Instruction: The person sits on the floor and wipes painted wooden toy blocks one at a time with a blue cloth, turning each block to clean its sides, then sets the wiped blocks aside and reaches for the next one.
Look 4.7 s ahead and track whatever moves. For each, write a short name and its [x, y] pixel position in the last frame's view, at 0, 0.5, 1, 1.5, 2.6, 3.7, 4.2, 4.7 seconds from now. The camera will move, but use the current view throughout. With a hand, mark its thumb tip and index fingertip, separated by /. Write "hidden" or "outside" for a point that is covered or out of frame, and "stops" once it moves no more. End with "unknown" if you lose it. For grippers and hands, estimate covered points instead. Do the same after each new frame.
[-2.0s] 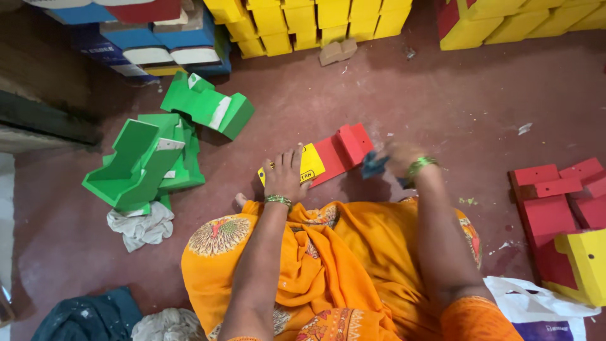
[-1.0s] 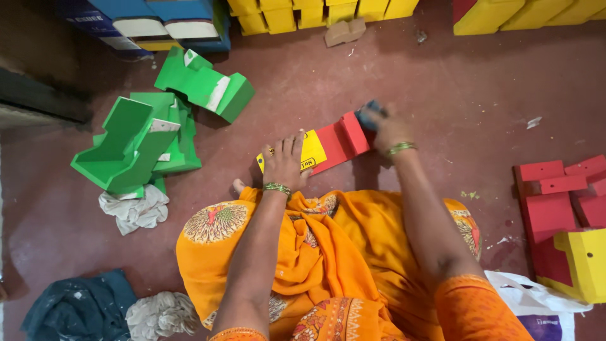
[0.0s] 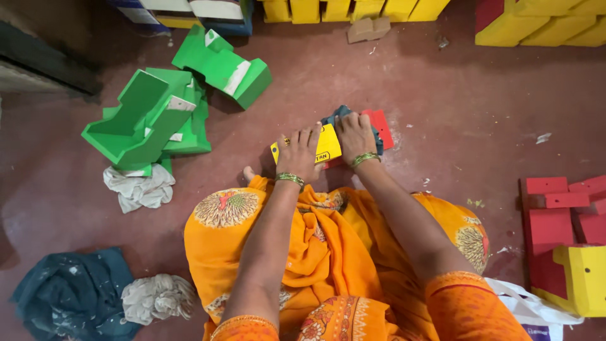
small blue wiping cloth: [348, 123] [359, 147] [359, 140] [349, 153] [382, 166] [359, 136] [393, 152] [362, 125]
left hand: [322, 167]/[316, 122] [326, 165]/[321, 121] [327, 167]/[321, 122] [327, 164]/[321, 120] [326, 163]/[321, 119] [321, 143]/[303, 108] [324, 143]/[304, 107] [330, 149]/[312, 110]
right hand: [343, 134]/[339, 117] [361, 165]/[361, 158] [359, 155]/[361, 144] [357, 174]/[346, 157] [385, 171]/[381, 167] [363, 149]/[364, 128] [358, 163]/[354, 145] [368, 129]/[383, 115]

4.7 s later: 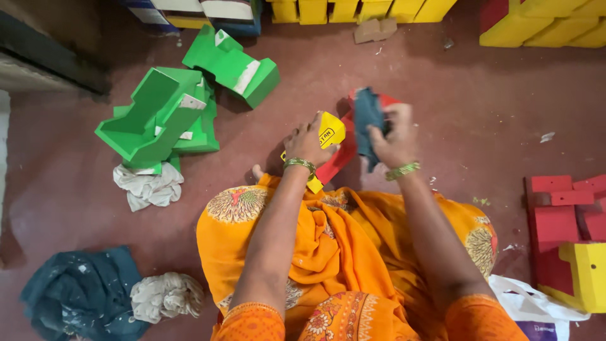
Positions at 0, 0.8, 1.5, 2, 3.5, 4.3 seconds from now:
small blue wiping cloth: [368, 125] [350, 141] [341, 130] [398, 132] [426, 153] [409, 150]
left hand: [336, 149]/[318, 110] [347, 163]/[335, 128] [348, 159]/[336, 125] [347, 158]/[334, 124] [336, 165]/[318, 130] [337, 160]/[307, 129]
right hand: [374, 129]/[389, 115] [354, 162]/[356, 148] [356, 155]/[343, 138] [422, 140]/[411, 119] [431, 157]/[438, 137] [411, 153]/[421, 130]

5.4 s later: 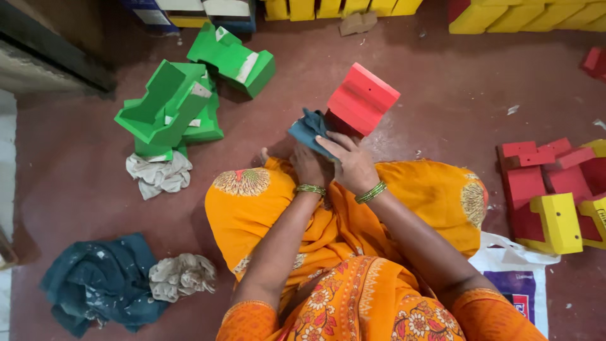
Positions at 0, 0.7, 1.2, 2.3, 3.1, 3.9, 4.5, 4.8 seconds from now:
red and yellow wooden toy block: [352, 116] [355, 119] [360, 114] [364, 116] [353, 119] [283, 155] [273, 156] [261, 153]
small blue wiping cloth: [312, 132] [365, 153] [315, 123] [341, 134] [404, 103] [260, 151] [243, 143] [315, 130]
left hand: [331, 150]/[312, 140] [343, 154]/[315, 134] [344, 153]/[319, 136] [350, 155]/[323, 133] [344, 152]/[317, 118] [253, 158]/[247, 136] [225, 145]/[230, 132] [218, 147]/[223, 137]
right hand: [339, 159]/[322, 138] [386, 168]/[371, 160] [339, 147]/[326, 128] [363, 152]/[350, 142] [414, 124]/[415, 100] [281, 169]/[259, 153] [262, 175]/[247, 150] [321, 151]/[307, 129]

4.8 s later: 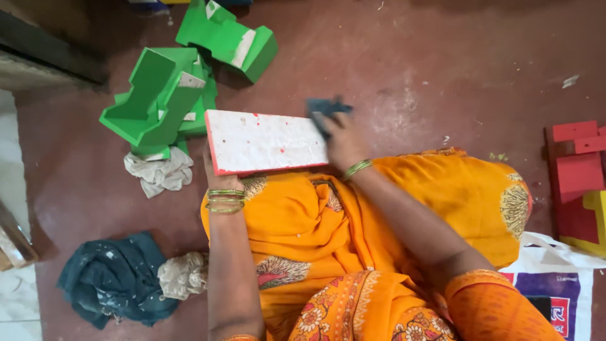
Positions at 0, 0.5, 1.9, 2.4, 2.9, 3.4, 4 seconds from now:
red and yellow wooden toy block: [267, 143] [280, 141] [274, 139] [277, 141] [278, 135] [286, 129] [350, 117]
small blue wiping cloth: [326, 115] [229, 142] [306, 107] [286, 116] [333, 108] [369, 125] [349, 91]
left hand: [220, 139]/[226, 127] [219, 131]/[234, 122] [217, 134]/[229, 119] [222, 134]/[228, 120] [221, 128]/[228, 114] [240, 126]/[237, 111] [351, 93]/[333, 70]
right hand: [333, 138]/[316, 114] [248, 168]/[218, 146] [333, 127]/[315, 106] [305, 126]/[299, 107] [347, 122]/[346, 114] [381, 131]/[383, 128] [363, 117]/[349, 90]

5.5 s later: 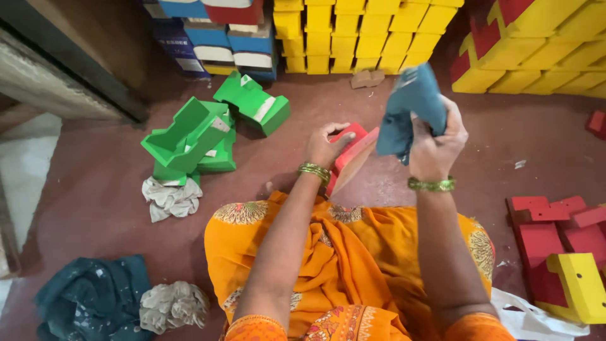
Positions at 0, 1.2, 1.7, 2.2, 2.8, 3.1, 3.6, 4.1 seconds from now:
red and yellow wooden toy block: [348, 158] [350, 157] [343, 160] [334, 153] [321, 149] [320, 148] [305, 149] [292, 160]
small blue wiping cloth: [412, 112] [433, 108] [430, 151] [398, 142] [339, 166] [327, 173] [316, 170] [333, 155]
left hand: [353, 135]/[347, 125] [353, 135]/[347, 125] [339, 126]/[340, 125] [335, 153]/[327, 133] [310, 117]/[296, 127] [308, 120]/[298, 128] [284, 128]/[280, 130] [253, 149]/[251, 156]
right hand: [408, 116]/[418, 103] [415, 128]/[416, 106] [435, 150]/[444, 130] [402, 144]/[416, 123] [344, 174]/[354, 146] [334, 196]/[338, 160] [323, 192]/[324, 158] [340, 177]/[346, 145]

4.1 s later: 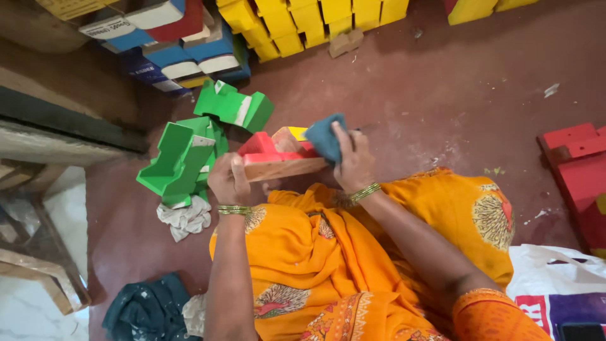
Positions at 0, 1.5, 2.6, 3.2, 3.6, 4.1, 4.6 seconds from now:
red and yellow wooden toy block: [282, 155] [330, 152] [285, 168] [288, 168] [313, 157] [336, 150] [335, 155]
small blue wiping cloth: [327, 137] [361, 116] [332, 165] [352, 147] [356, 133] [356, 161] [364, 129]
left hand: [238, 156]/[242, 162] [311, 128]/[302, 101] [246, 148]/[236, 126] [245, 152]/[231, 125] [290, 136]/[282, 98] [328, 123]/[322, 80] [320, 133]/[319, 98]
right hand: [341, 157]/[336, 124] [375, 141]/[359, 111] [348, 177]/[338, 152] [369, 157]/[360, 132] [355, 149]/[333, 136] [342, 195]/[335, 164] [349, 141]/[344, 121]

